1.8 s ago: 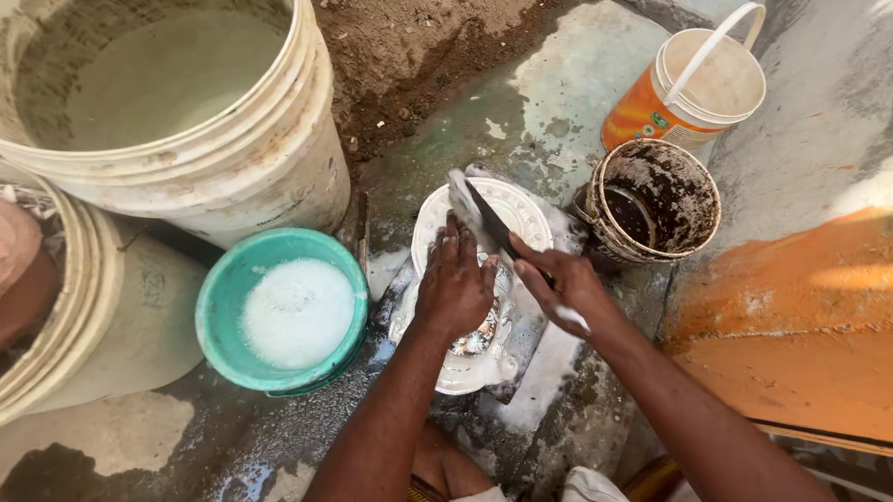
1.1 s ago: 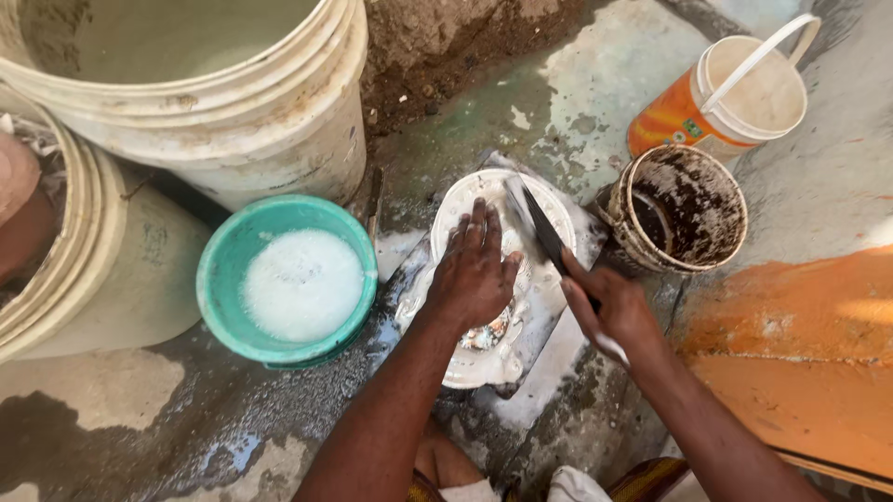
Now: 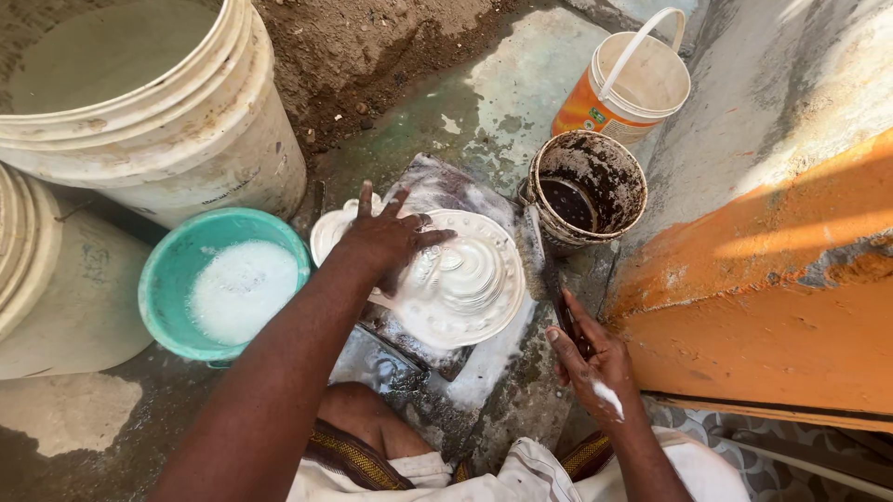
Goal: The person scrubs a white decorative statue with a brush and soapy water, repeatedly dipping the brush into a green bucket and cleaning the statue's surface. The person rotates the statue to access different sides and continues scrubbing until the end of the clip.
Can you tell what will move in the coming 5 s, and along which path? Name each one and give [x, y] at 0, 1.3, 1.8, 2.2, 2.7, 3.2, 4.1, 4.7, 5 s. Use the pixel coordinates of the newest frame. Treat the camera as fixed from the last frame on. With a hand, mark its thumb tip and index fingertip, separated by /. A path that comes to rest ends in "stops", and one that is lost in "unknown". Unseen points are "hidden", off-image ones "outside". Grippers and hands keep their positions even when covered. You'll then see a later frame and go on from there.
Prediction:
white decorative statue: [426, 272] [406, 254] [422, 268] [407, 259] [415, 258] [406, 259] [412, 260] [416, 250] [417, 251]
black-handled scrub brush: [546, 272] [462, 224] [499, 281] [452, 218] [469, 224] [467, 249] [461, 229] [451, 208] [456, 203]
left hand: [419, 296]/[443, 204] [484, 306]/[427, 216] [481, 307]/[421, 216] [481, 309]/[424, 217] [480, 314]/[423, 218] [473, 311]/[413, 219] [481, 307]/[420, 216] [460, 299]/[428, 216] [464, 312]/[430, 216]
right hand: [557, 338]/[571, 299] [505, 309]/[490, 256] [506, 320]/[486, 258] [483, 295]/[486, 243] [481, 278]/[484, 236] [483, 305]/[483, 253] [486, 296]/[495, 264] [455, 273]/[472, 249] [461, 262]/[473, 250]

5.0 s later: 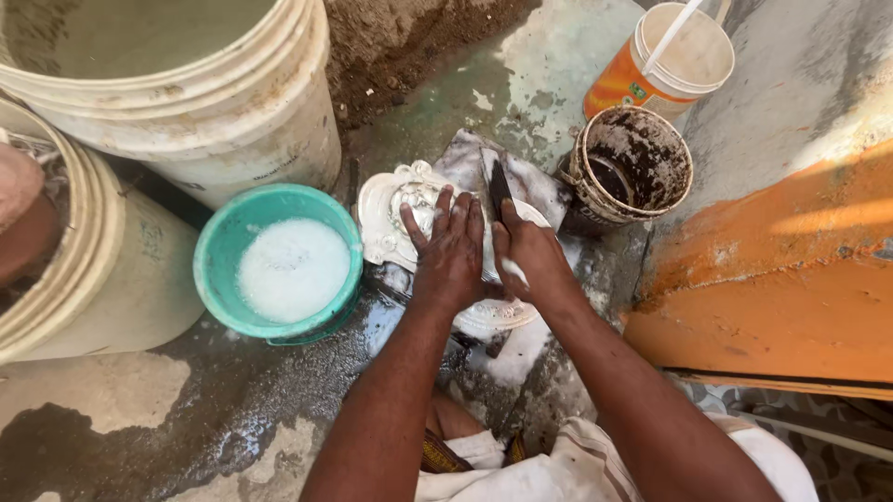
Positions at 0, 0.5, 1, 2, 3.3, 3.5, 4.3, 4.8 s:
white decorative statue: [456, 247] [457, 260] [457, 251] [465, 274] [492, 245] [487, 271] [492, 268] [484, 253]
black-handled scrub brush: [498, 198] [503, 270] [542, 268] [559, 299] [325, 285] [379, 279] [579, 304] [482, 301]
left hand: [503, 309]/[470, 211] [490, 299]/[462, 207] [503, 316]/[464, 211] [472, 295]/[411, 259] [508, 291]/[465, 241] [515, 311]/[466, 242] [482, 270]/[448, 225] [495, 309]/[423, 257]
right hand: [504, 259]/[513, 246] [501, 276]/[512, 241] [557, 326]/[556, 305] [560, 344]/[568, 298] [353, 300]/[339, 291] [439, 306]/[419, 281] [576, 370]/[597, 328] [501, 360]/[491, 308]

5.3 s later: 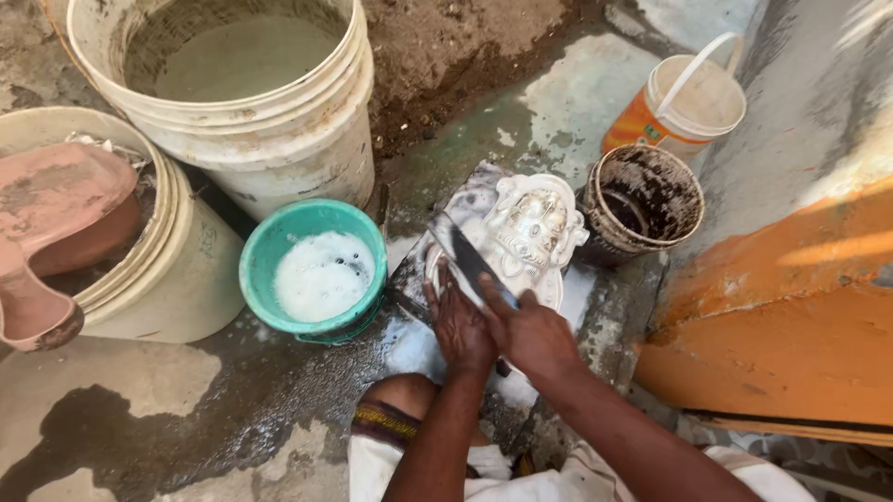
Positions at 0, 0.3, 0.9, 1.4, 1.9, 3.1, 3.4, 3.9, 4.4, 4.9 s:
black-handled scrub brush: [470, 262] [556, 331] [484, 272] [573, 323] [540, 302] [500, 258] [503, 253] [574, 309] [562, 317] [579, 309]
left hand: [489, 294]/[453, 260] [527, 326]/[450, 263] [494, 301]/[453, 259] [529, 312]/[455, 247] [533, 278]/[486, 239] [532, 303]/[481, 242] [531, 294]/[484, 244] [527, 313]/[474, 249] [453, 304]/[433, 293] [469, 236]/[460, 226]
right hand: [507, 341]/[502, 301] [580, 388]/[570, 346] [510, 337]/[507, 298] [595, 375]/[592, 339] [552, 324]/[548, 286] [526, 283]/[520, 248] [535, 308]/[535, 273] [594, 366]/[592, 330] [556, 375]/[575, 330] [571, 374]/[589, 325]

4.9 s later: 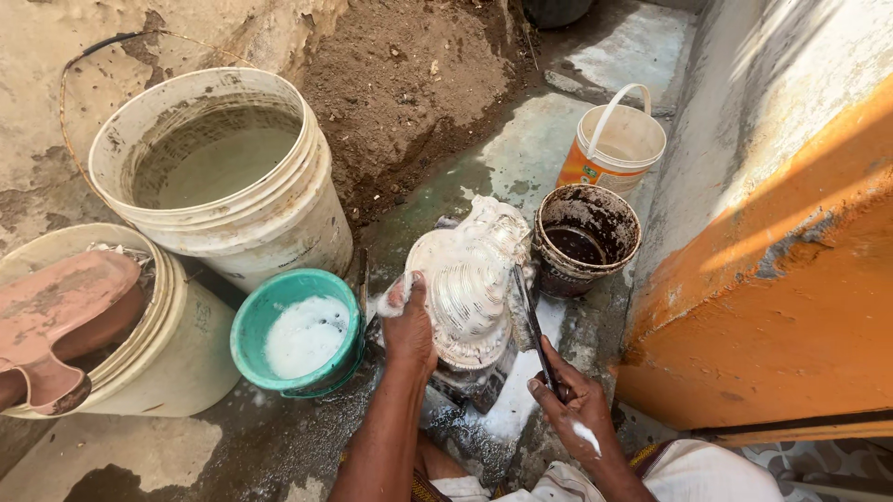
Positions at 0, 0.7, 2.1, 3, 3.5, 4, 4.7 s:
white decorative statue: [472, 283] [450, 294] [438, 284] [427, 278] [421, 283] [432, 292] [485, 278]
black-handled scrub brush: [530, 323] [476, 317] [435, 277] [431, 268] [474, 371] [478, 339] [493, 308]
left hand: [419, 274]/[417, 267] [439, 272]/[431, 296] [420, 299]/[419, 294] [391, 284]/[401, 301] [382, 267]/[388, 277] [397, 263]/[395, 256] [462, 273]/[462, 273]
right hand: [531, 383]/[543, 338] [502, 379]/[505, 342] [466, 376]/[472, 330] [462, 365]/[468, 323] [496, 422]/[498, 381] [486, 382]/[488, 342] [505, 290]/[515, 297]

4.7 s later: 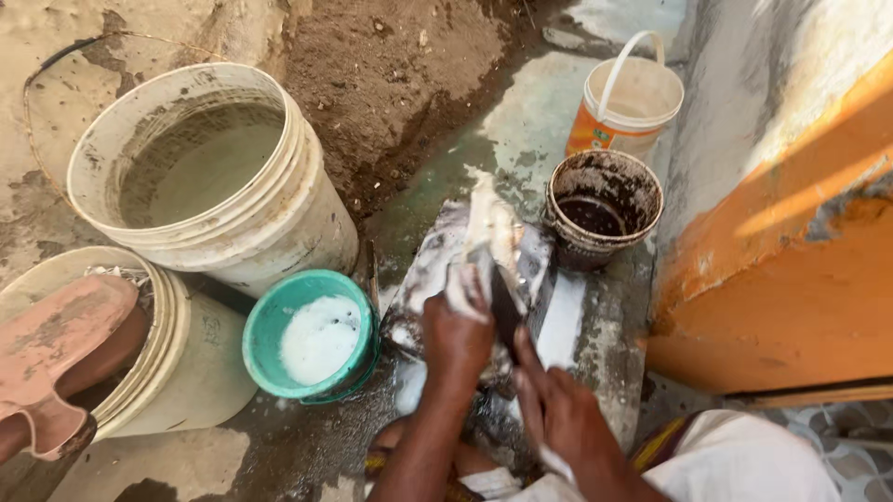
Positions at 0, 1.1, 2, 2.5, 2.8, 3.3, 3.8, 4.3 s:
white decorative statue: [488, 272] [494, 275] [479, 265] [495, 280] [518, 295] [478, 299] [468, 321] [440, 333]
black-handled scrub brush: [502, 300] [489, 265] [496, 218] [519, 256] [558, 239] [516, 296] [484, 294] [496, 355]
left hand: [463, 271]/[465, 269] [473, 289]/[463, 274] [485, 327]/[485, 322] [507, 340]/[499, 334] [520, 361]/[508, 342] [507, 330]/[465, 313] [483, 299]/[434, 289] [384, 277]/[372, 284]
right hand: [513, 280]/[524, 284] [509, 323]/[514, 280] [512, 310]/[521, 274] [529, 289]/[534, 251] [549, 275]/[559, 250] [534, 375]/[540, 338] [514, 358]/[512, 322] [521, 417]/[524, 369]

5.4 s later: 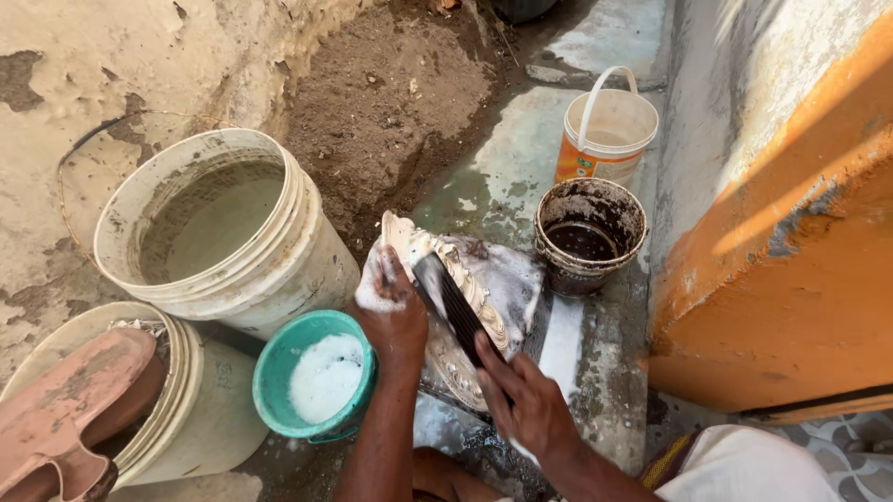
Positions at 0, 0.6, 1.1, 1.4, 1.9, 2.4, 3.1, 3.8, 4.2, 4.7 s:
white decorative statue: [449, 310] [452, 308] [466, 336] [464, 324] [461, 340] [456, 328] [437, 330] [462, 312] [462, 306] [458, 299]
black-handled scrub brush: [455, 310] [468, 336] [444, 252] [430, 239] [497, 314] [475, 363] [506, 344] [439, 300] [486, 321] [481, 314]
left hand: [396, 256]/[402, 266] [405, 269]/[403, 265] [436, 271]/[437, 294] [425, 276]/[430, 299] [430, 280]/[412, 265] [401, 278]/[388, 279] [399, 286]/[376, 287] [420, 269]/[410, 258] [440, 278]/[431, 275] [430, 264]/[427, 276]
right hand: [474, 353]/[471, 312] [488, 384]/[486, 340] [480, 368]/[478, 323] [476, 361]/[476, 318] [507, 376]/[513, 333] [503, 415]/[502, 365] [540, 430]/[538, 382] [481, 374]/[477, 341] [500, 384]/[492, 344] [495, 368]/[492, 327]

